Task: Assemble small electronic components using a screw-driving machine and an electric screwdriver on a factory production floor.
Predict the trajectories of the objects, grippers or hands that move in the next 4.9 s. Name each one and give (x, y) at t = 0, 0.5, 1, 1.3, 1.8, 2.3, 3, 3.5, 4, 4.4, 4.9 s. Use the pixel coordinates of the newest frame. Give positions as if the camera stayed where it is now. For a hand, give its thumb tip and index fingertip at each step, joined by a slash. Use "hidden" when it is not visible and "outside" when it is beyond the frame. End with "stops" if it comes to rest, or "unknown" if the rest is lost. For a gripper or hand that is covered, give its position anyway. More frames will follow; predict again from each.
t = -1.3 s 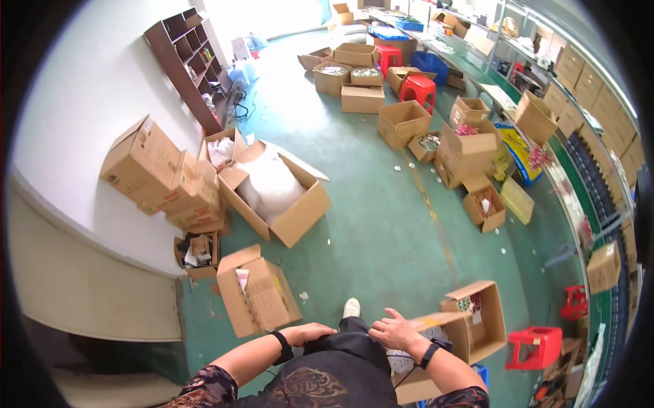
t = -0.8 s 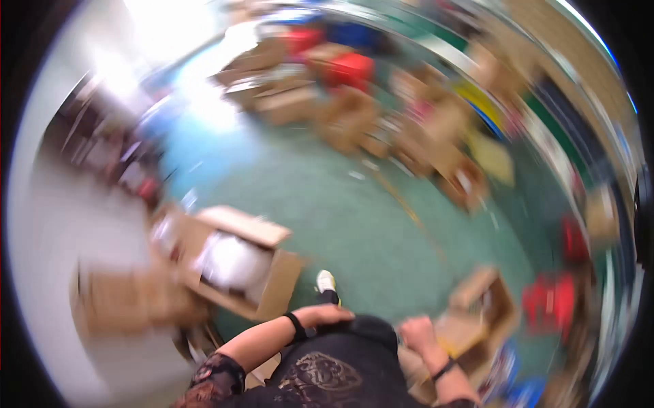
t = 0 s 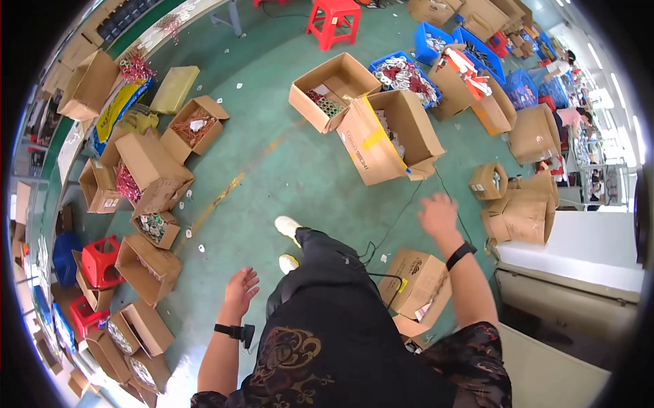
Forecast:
left hand: (244, 271)/(252, 269) (239, 292)/(241, 290) (318, 235)/(309, 229) (282, 270)/(276, 264) (245, 270)/(239, 258) (215, 279)/(219, 277) (193, 358)/(197, 354) (193, 393)/(195, 389) outside outside outside
right hand: (426, 217)/(428, 207) (456, 246)/(459, 245) (405, 223)/(388, 215) (371, 233)/(356, 228) (270, 223)/(268, 224) (201, 268)/(203, 271) (166, 339)/(169, 336) (164, 384)/(166, 388) outside outside outside

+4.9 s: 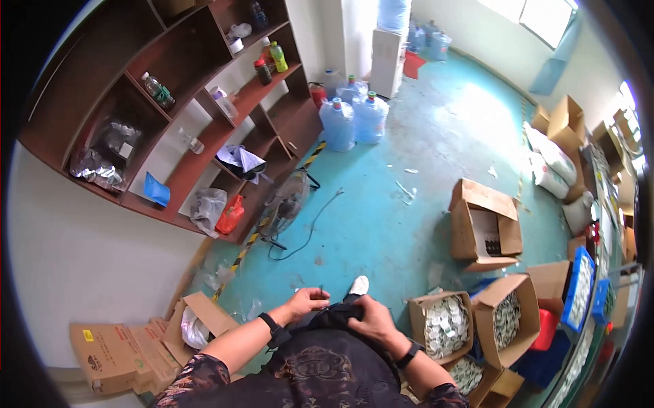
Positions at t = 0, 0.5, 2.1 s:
left hand: (328, 304)/(331, 300) (380, 206)/(379, 204) (445, 87)/(442, 89)
right hand: (353, 319)/(359, 304) (470, 190)/(457, 181) (476, 93)/(477, 98)

